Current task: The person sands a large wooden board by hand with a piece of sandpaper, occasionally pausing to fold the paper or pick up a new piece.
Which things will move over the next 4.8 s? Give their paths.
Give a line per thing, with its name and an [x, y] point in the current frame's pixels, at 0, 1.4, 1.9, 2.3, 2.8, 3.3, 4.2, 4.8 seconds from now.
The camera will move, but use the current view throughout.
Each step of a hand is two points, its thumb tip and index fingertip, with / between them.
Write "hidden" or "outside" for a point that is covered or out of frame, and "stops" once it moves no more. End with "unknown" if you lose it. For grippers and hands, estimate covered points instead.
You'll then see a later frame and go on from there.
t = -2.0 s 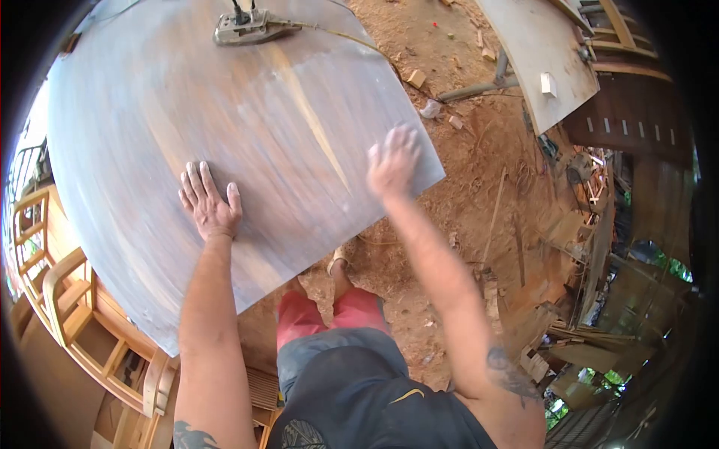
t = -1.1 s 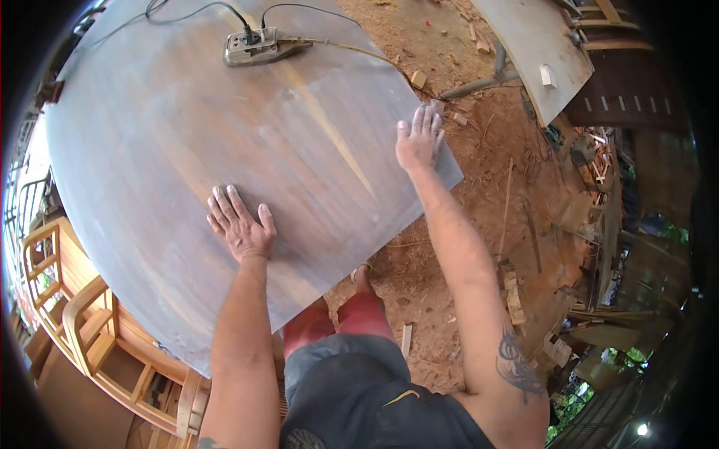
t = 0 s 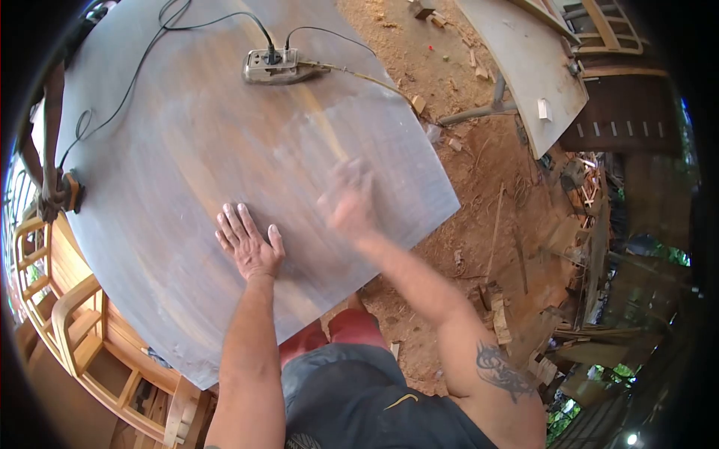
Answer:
grey piece of sandpaper: [349, 182] [303, 153] [282, 167] [313, 133] [279, 146] [277, 173] [303, 176] [371, 142]
right hand: [324, 199]/[340, 165] [290, 178]/[295, 145] [266, 198]/[260, 162] [296, 146]/[303, 116] [260, 168]/[266, 137] [262, 205]/[260, 174] [291, 185]/[295, 150] [344, 156]/[360, 125]

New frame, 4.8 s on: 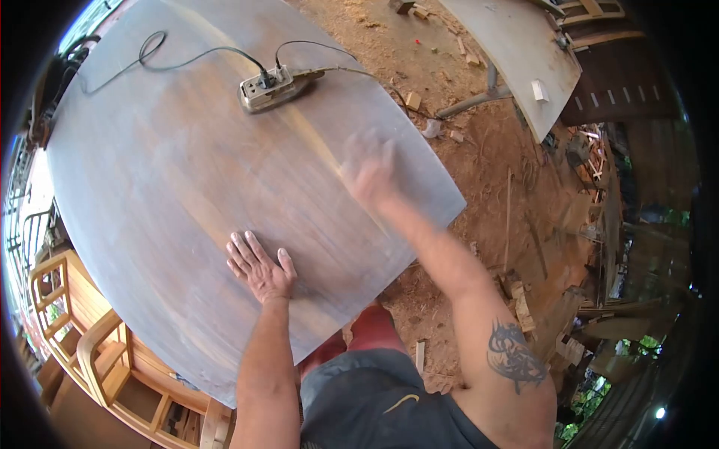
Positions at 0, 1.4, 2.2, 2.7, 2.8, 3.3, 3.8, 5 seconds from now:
grey piece of sandpaper: [367, 153] [400, 179] [356, 250] [359, 262] [405, 225] [414, 230] [449, 206] [409, 260]
right hand: [342, 170]/[353, 137] [375, 187]/[388, 156] [341, 262]/[350, 228] [347, 274]/[352, 246] [384, 237]/[396, 211] [389, 243]/[402, 216] [427, 208]/[443, 189] [390, 269]/[406, 245]

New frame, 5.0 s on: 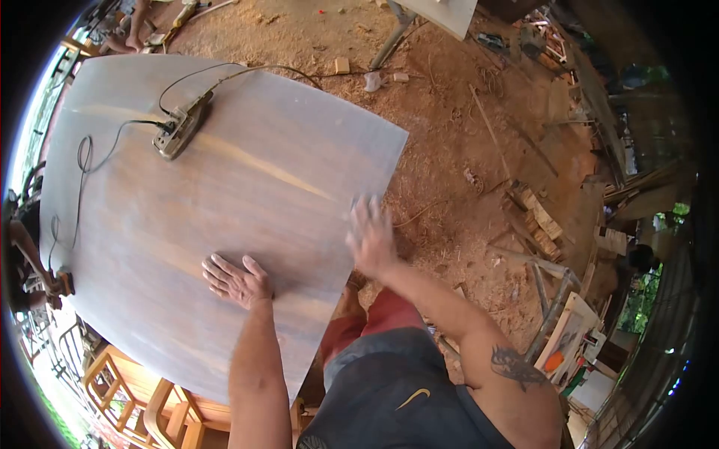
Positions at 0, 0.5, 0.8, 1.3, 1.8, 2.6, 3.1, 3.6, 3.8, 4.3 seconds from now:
grey piece of sandpaper: [365, 214] [360, 234] [399, 139] [393, 156] [391, 162] [391, 131] [373, 152] [416, 164] [423, 167] [412, 149]
right hand: [350, 232]/[355, 201] [345, 259]/[348, 229] [379, 145]/[394, 125] [372, 163]/[389, 141] [378, 176]/[387, 152] [373, 144]/[383, 122] [355, 166]/[363, 140] [408, 169]/[415, 149] [443, 157]/[425, 144] [415, 156]/[404, 137]

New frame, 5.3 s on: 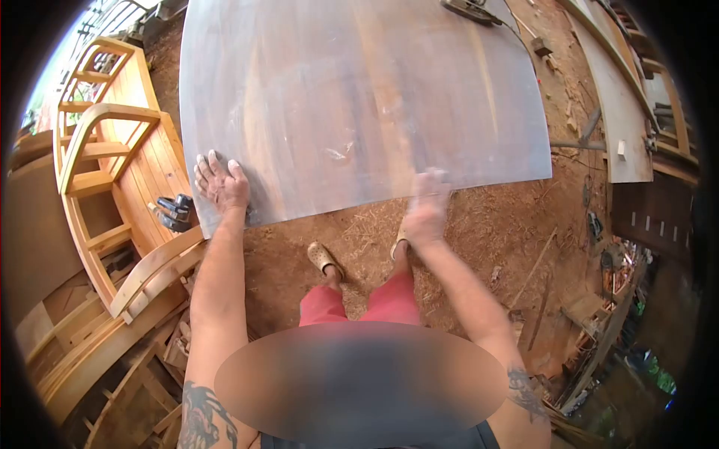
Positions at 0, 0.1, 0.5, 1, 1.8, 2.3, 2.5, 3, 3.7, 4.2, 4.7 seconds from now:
grey piece of sandpaper: [431, 186] [355, 193] [447, 181] [317, 201] [334, 185] [477, 153] [488, 151] [426, 135] [396, 116] [295, 124] [460, 94]
right hand: [418, 202]/[423, 172] [347, 220]/[340, 187] [435, 199]/[437, 169] [315, 231]/[307, 202] [314, 225]/[323, 182] [460, 155]/[478, 138] [468, 144]/[494, 133] [404, 151]/[430, 124] [373, 140]/[391, 108] [270, 161]/[285, 120] [437, 87]/[466, 80]

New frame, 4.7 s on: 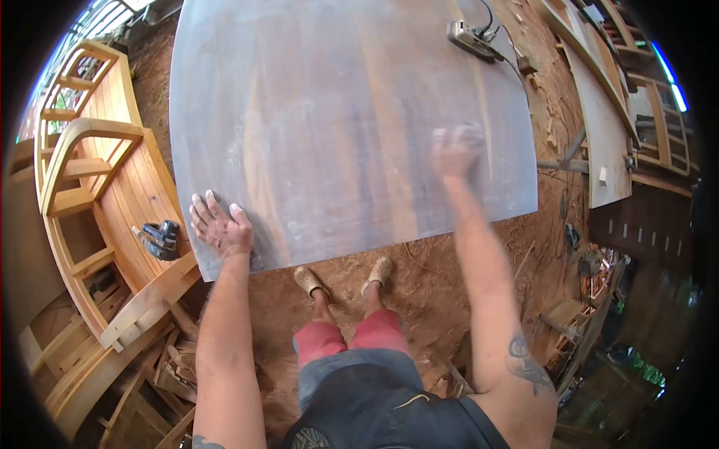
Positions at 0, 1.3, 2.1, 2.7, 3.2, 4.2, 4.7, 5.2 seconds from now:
grey piece of sandpaper: [462, 138] [481, 103] [467, 84] [466, 80] [282, 89] [479, 99] [450, 117] [312, 172]
right hand: [441, 131]/[468, 123] [460, 97]/[481, 93] [444, 72]/[470, 71] [440, 71]/[462, 66] [269, 116]/[279, 77] [459, 88]/[483, 91] [433, 126]/[455, 110] [309, 207]/[315, 166]

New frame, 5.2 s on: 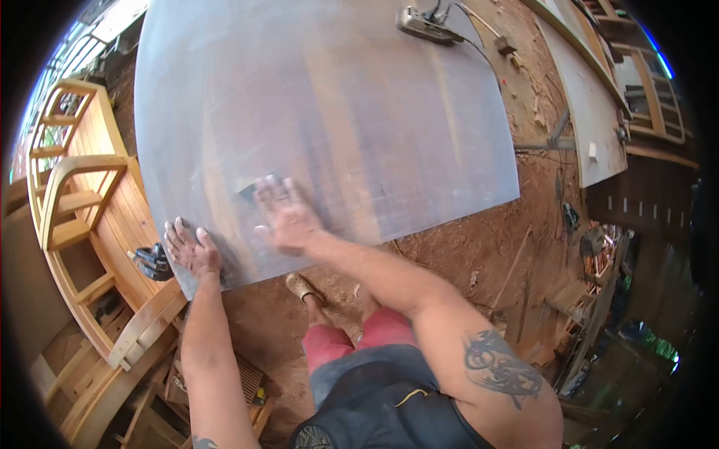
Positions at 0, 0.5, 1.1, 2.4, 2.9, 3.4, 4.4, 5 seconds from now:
grey piece of sandpaper: [263, 191] [310, 195] [409, 210] [318, 338] [288, 376] [288, 379] [281, 388] [257, 376]
left hand: [200, 231]/[176, 218] [201, 230]/[177, 219] [201, 229]/[177, 218] [275, 330]/[280, 312] [262, 376]/[252, 357] [268, 373]/[268, 368] [264, 387]/[265, 379] [245, 363]/[247, 355]
right hand: [264, 225]/[265, 184] [290, 227]/[308, 186] [381, 224]/[404, 195] [343, 352]/[323, 328] [306, 379]/[295, 359] [307, 382]/[295, 370] [285, 382]/[279, 370] [269, 411]/[259, 389]

